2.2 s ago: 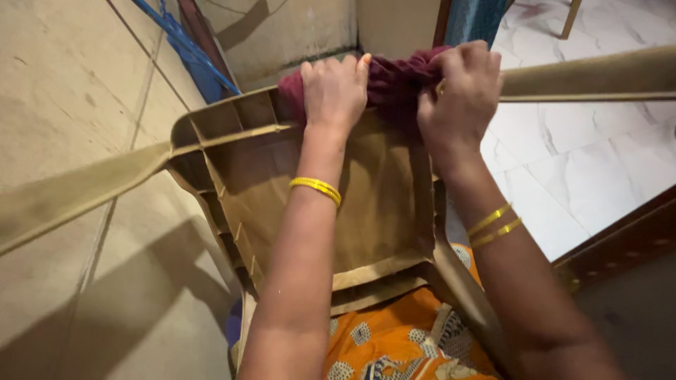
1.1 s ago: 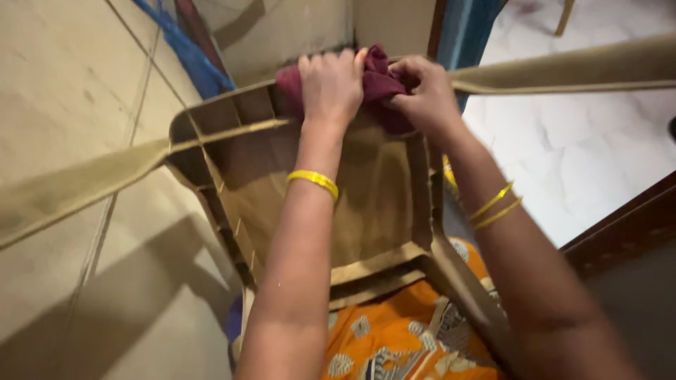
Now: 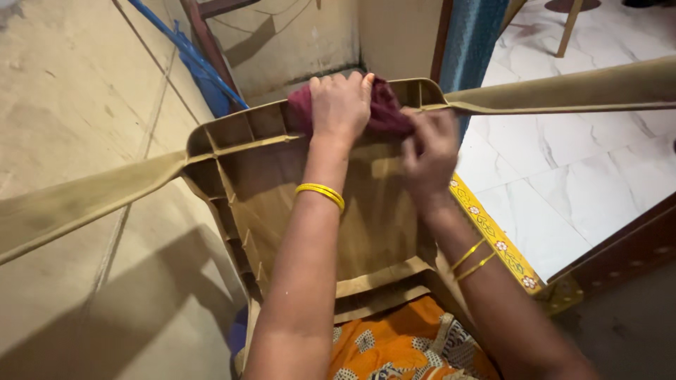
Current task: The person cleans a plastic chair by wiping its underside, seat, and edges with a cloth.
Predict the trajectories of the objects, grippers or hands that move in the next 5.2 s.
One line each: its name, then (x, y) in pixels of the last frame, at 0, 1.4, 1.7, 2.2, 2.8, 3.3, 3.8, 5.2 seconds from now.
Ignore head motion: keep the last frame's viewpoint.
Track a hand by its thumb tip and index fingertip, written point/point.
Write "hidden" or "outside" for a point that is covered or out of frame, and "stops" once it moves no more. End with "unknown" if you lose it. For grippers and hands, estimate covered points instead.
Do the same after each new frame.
tan plastic chair: (327, 203) (330, 209) (335, 206) (335, 206) (332, 206) (331, 207) (332, 209) (352, 215)
maroon cloth with yellow trim: (372, 108) (383, 90) (380, 108) (383, 101) (383, 101) (380, 98) (389, 116) (298, 163)
left hand: (372, 76)/(356, 87) (372, 76)/(356, 85) (374, 77)/(359, 85) (376, 72)/(359, 84) (378, 76)/(360, 87) (376, 75)/(358, 85) (376, 79)/(361, 85) (271, 121)/(258, 135)
right hand: (406, 146)/(402, 117) (438, 80)/(435, 66) (428, 151)/(420, 137) (439, 105)/(442, 92) (421, 133)/(422, 87) (433, 116)/(437, 109) (404, 57)/(411, 54) (411, 63)/(412, 76)

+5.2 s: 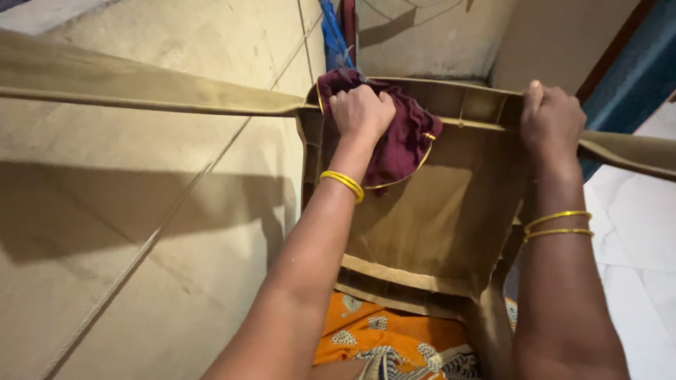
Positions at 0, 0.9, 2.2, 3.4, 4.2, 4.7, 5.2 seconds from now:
maroon cloth with yellow trim: (391, 137) (410, 136) (441, 146) (346, 159) (422, 98) (423, 139) (423, 139)
left hand: (384, 93)/(368, 102) (415, 106)/(398, 104) (424, 134)/(428, 111) (355, 93)/(339, 88) (477, 77)/(478, 56) (391, 40)/(395, 44) (347, 63)/(345, 82)
right hand: (536, 83)/(532, 98) (541, 85)/(534, 98) (543, 83)/(534, 97) (539, 96)/(535, 107) (543, 95)/(538, 105) (539, 96)/(536, 106) (539, 84)/(540, 85)

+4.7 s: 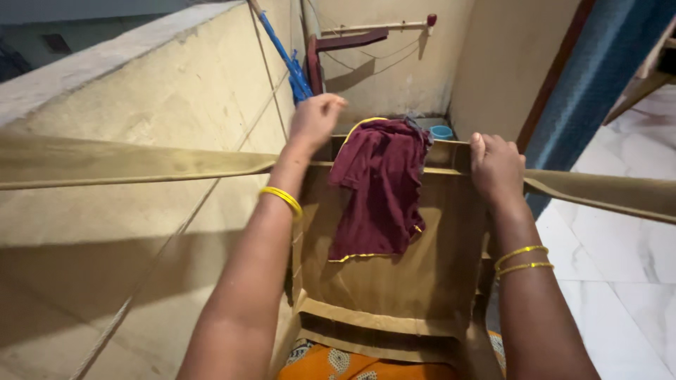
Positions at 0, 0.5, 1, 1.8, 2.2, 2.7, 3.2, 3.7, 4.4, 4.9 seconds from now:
tan plastic chair: (386, 237) (383, 231) (374, 228) (382, 233) (377, 234) (386, 237) (382, 239) stops
maroon cloth with yellow trim: (380, 185) (380, 185) (379, 186) (344, 168) (427, 170) (480, 170) (473, 179) (477, 182) (323, 221) (416, 215)
left hand: (338, 100)/(342, 102) (301, 121)/(302, 137) (299, 118)/(305, 132) (296, 114)/(304, 134) (297, 114)/(302, 135) (298, 119)/(301, 136) stops
right hand: (475, 136)/(475, 143) (472, 126)/(474, 126) (346, 157)/(353, 153) (321, 120)/(334, 129) (420, 121)/(425, 126) (502, 131)/(502, 139) (475, 180)/(486, 156) (473, 183)/(496, 164) (310, 210)/(306, 188) (413, 211)/(426, 191)

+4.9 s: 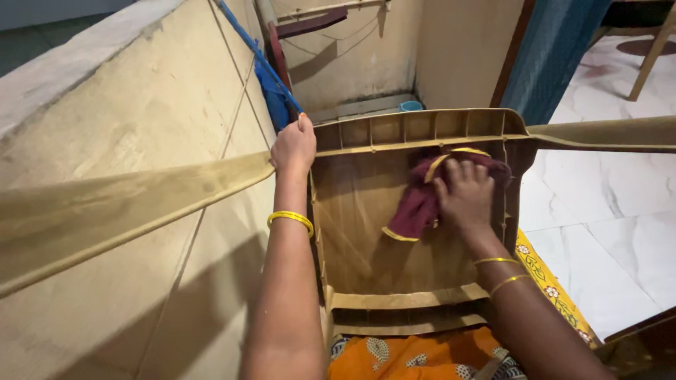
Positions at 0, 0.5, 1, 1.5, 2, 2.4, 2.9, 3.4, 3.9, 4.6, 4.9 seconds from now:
maroon cloth with yellow trim: (431, 190) (422, 204) (380, 175) (341, 150) (350, 152) (352, 155) (411, 164) (419, 151) (450, 174) (463, 175) (469, 173)
right hand: (433, 186)/(444, 164) (425, 156)/(453, 131) (373, 139)/(409, 110) (328, 167)/(321, 132) (335, 169)/(324, 151) (349, 152)/(346, 136) (398, 171)/(389, 156) (374, 146)/(378, 136) (430, 131)/(443, 129) (457, 142)/(477, 123) (463, 145)/(471, 128)

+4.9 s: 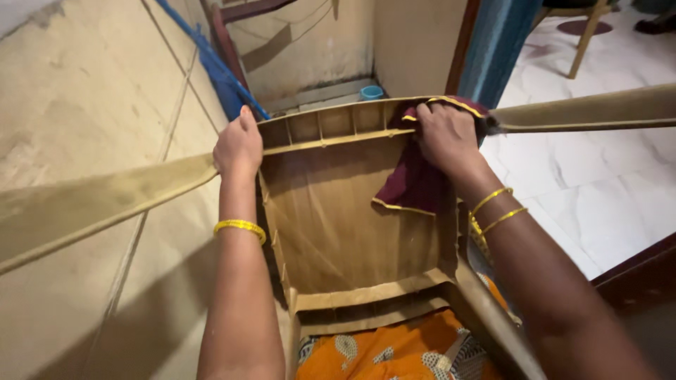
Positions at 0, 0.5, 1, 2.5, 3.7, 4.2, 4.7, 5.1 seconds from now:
tan plastic chair: (359, 211) (362, 211) (366, 207) (365, 196) (364, 202) stops
maroon cloth with yellow trim: (423, 164) (435, 173) (438, 168) (407, 191) (283, 168) (275, 165) (280, 168) (293, 183)
left hand: (245, 107)/(250, 121) (247, 107)/(253, 119) (253, 109)/(256, 121) (338, 189)/(321, 163) (297, 204)/(265, 192) (294, 209)/(266, 192) (297, 207)/(268, 195) (292, 206)/(268, 189)
right hand: (416, 135)/(423, 117) (434, 175)/(433, 143) (438, 152)/(458, 125) (397, 219)/(394, 191) (267, 192)/(275, 177) (263, 153)/(259, 142) (266, 157)/(262, 140) (298, 185)/(283, 170)

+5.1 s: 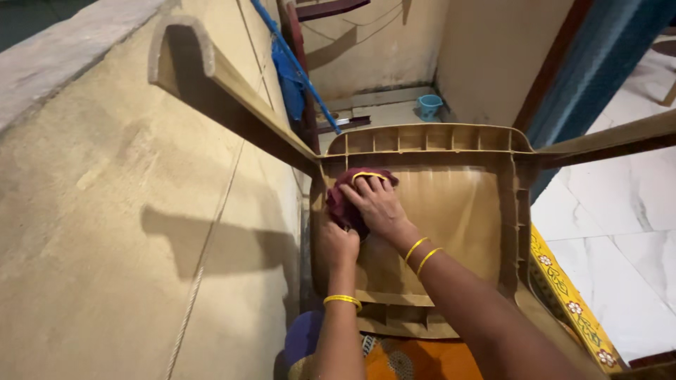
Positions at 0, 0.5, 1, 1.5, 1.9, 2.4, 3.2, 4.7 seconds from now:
maroon cloth with yellow trim: (354, 198) (397, 190) (449, 194) (451, 215) (447, 238) (523, 192) (491, 178) (498, 208)
left hand: (348, 220)/(325, 200) (349, 219)/(320, 208) (364, 215)/(337, 194) (425, 228)/(418, 205) (405, 232)/(410, 225) (500, 128)/(505, 122) (535, 204)/(513, 183) (494, 232)/(492, 207)
right hand: (359, 201)/(345, 184) (428, 182)/(421, 162) (482, 202)/(483, 188) (477, 229)/(477, 217) (484, 242)/(488, 240) (552, 188)/(554, 181) (530, 220)/(541, 201) (516, 233)/(518, 202)

